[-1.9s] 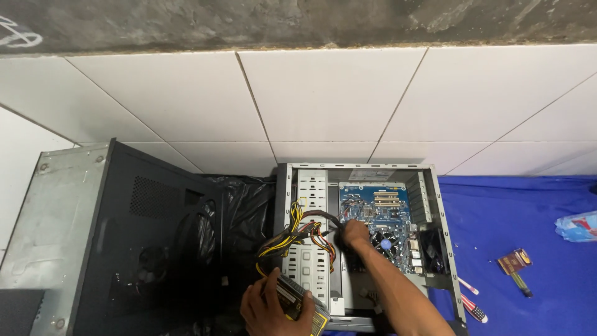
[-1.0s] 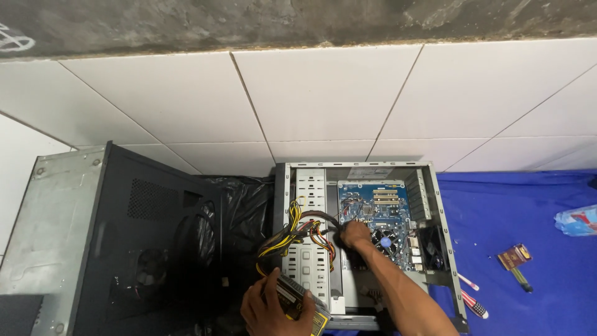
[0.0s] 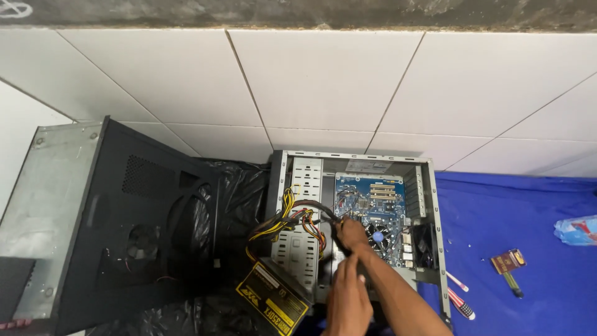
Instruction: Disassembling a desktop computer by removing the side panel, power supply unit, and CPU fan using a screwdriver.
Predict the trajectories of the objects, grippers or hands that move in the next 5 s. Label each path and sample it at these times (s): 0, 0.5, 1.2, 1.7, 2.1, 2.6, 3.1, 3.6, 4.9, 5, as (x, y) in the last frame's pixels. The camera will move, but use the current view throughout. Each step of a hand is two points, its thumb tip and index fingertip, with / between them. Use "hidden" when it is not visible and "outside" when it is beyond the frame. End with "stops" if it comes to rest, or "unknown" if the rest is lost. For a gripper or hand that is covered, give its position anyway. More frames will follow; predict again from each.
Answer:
black and yellow power supply with cables: (273, 297) (273, 297) (273, 297) (273, 297) (277, 288) (310, 298) (483, 256) (496, 204) (474, 195) (474, 195)
screwdriver with flag-pattern handle: (460, 304) (460, 304) (460, 304) (460, 304) (460, 304) (460, 304) (460, 304) (460, 304) (449, 294) (448, 295)
left hand: (361, 279)/(355, 256) (350, 255)/(336, 239) (342, 261)/(336, 238) (367, 296)/(362, 283) (291, 275)/(238, 258) (329, 317)/(299, 276) (558, 264)/(545, 217) (530, 215)/(535, 190) (413, 272)/(411, 261) (426, 275)/(418, 257)
right hand: (338, 224)/(342, 228) (339, 230)/(341, 228) (338, 219)/(343, 222) (350, 245)/(347, 233) (312, 238)/(320, 238) (356, 252)/(357, 245) (530, 241)/(536, 237) (543, 228)/(550, 227) (444, 299)/(444, 289) (443, 299)/(445, 289)

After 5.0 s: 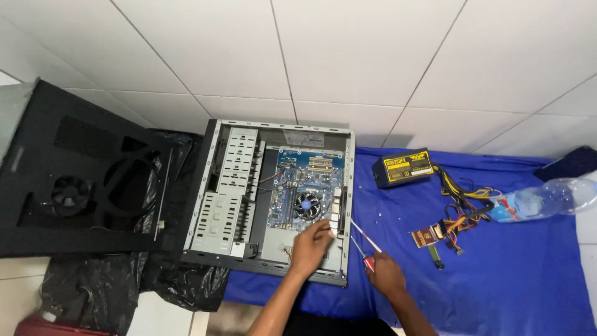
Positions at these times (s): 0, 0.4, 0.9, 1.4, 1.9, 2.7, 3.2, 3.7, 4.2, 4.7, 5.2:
screwdriver with flag-pattern handle: (369, 264) (391, 255) (398, 248) (395, 245) (390, 243) (388, 244) (390, 241) (394, 245) (387, 245) (387, 259) (379, 274)
left hand: (330, 237)/(328, 222) (348, 242)/(340, 222) (344, 244)/(340, 221) (343, 243)/(340, 222) (344, 244)/(340, 224) (350, 247)/(338, 220) (348, 249)/(339, 223) (348, 248)/(339, 222) (348, 248)/(339, 221) (343, 236)/(339, 222) (333, 231)/(330, 226)
right hand: (370, 269)/(375, 261) (387, 261)/(387, 247) (395, 255)/(391, 243) (391, 254)/(387, 241) (388, 240)/(392, 248) (395, 238)/(390, 249) (396, 241)/(394, 236) (393, 258)/(392, 228) (381, 257)/(376, 238) (385, 266)/(384, 262) (380, 283)/(384, 271)

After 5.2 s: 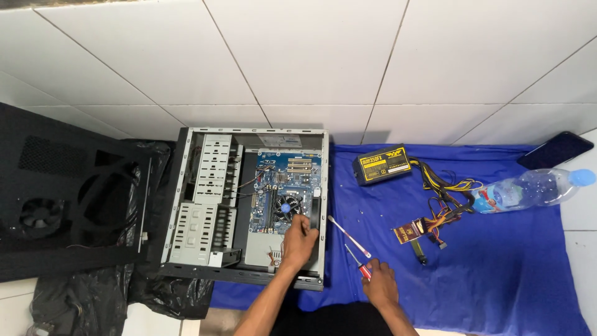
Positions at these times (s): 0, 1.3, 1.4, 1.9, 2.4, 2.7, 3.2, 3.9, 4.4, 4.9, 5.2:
black square case fan: (314, 214) (373, 214) (373, 216) (361, 212) stops
brown cigarette pack with lighter: (409, 231) (409, 231) (409, 231) (409, 231) (416, 234) (427, 235) (553, 233) (528, 253) stops
left hand: (311, 234)/(309, 228) (349, 230)/(350, 222) (353, 232)/(355, 225) (347, 272)/(350, 256) (368, 280)/(371, 265) (390, 263)/(393, 250) (375, 278)/(378, 263) (268, 221)/(267, 212) (272, 231)/(272, 229) (278, 233)/(273, 230) (277, 236)/(271, 232)
right hand: (367, 280)/(370, 268) (437, 224)/(399, 211) (394, 227)/(392, 213) (395, 234)/(403, 228) (414, 243)/(421, 244) (406, 240)/(431, 247) (535, 243)/(561, 246) (409, 270)/(408, 260) (348, 256)/(347, 250) (301, 243)/(306, 232) (302, 243)/(308, 232)

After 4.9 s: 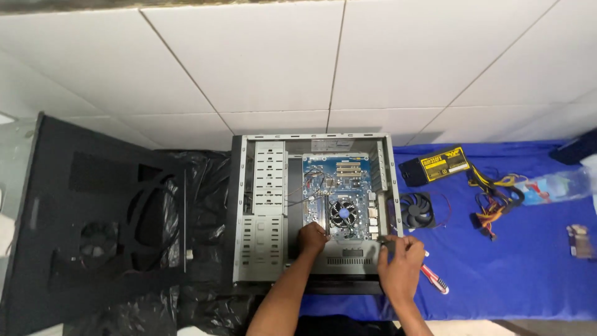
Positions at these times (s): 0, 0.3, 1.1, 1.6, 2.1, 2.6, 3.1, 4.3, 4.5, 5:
thin multicolored front-panel wires: (309, 187) (309, 187) (315, 180) (318, 180) (317, 180) (307, 176) (306, 167) (255, 214) (255, 206) (254, 207)
left hand: (328, 239)/(323, 237) (328, 242)/(323, 238) (332, 198)/(328, 197) (332, 193)/(330, 189) (327, 192)/(326, 186) (306, 181)/(308, 177) (304, 173)/(306, 174) (220, 243)/(223, 239) (228, 241)/(230, 231) (214, 231)/(208, 217)

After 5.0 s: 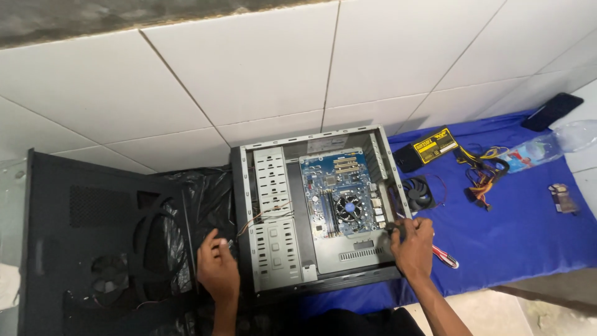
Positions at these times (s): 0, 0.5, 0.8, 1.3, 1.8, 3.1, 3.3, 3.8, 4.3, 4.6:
screwdriver with flag-pattern handle: (442, 256) (442, 256) (442, 256) (442, 256) (442, 256) (430, 247) (436, 248) (449, 236) (395, 241) (393, 238)
green RAM stick: (332, 212) (332, 212) (335, 211) (343, 198) (432, 233) (446, 219) stops
left hand: (226, 243)/(218, 231) (329, 206)/(325, 210) (331, 196)/(326, 203) (334, 194)/(330, 197) (420, 225)/(417, 221) (322, 225)/(305, 225) (319, 227)/(307, 227) (316, 230)/(306, 228) (329, 234)/(318, 230) (330, 235)/(313, 228)
right hand: (396, 232)/(399, 222) (397, 232)/(400, 224) (401, 235)/(403, 227) (401, 239)/(403, 229) (437, 239)/(424, 232) (431, 260)/(429, 247) (439, 253)/(436, 246) (445, 246)/(445, 225) (394, 245)/(398, 239) (392, 243)/(397, 236)

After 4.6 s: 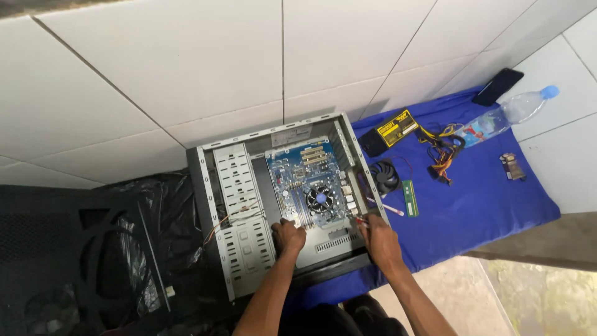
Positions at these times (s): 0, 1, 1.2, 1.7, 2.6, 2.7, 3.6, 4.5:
screwdriver with flag-pattern handle: (362, 222) (360, 220) (358, 218) (355, 214) (354, 206) stops
right hand: (361, 228)/(366, 220) (360, 226)/(364, 220) (357, 224)/(365, 218) (362, 219)/(358, 213) (361, 211)/(359, 207) (359, 209)/(355, 206) (362, 216)/(358, 209) (354, 210)/(358, 205)

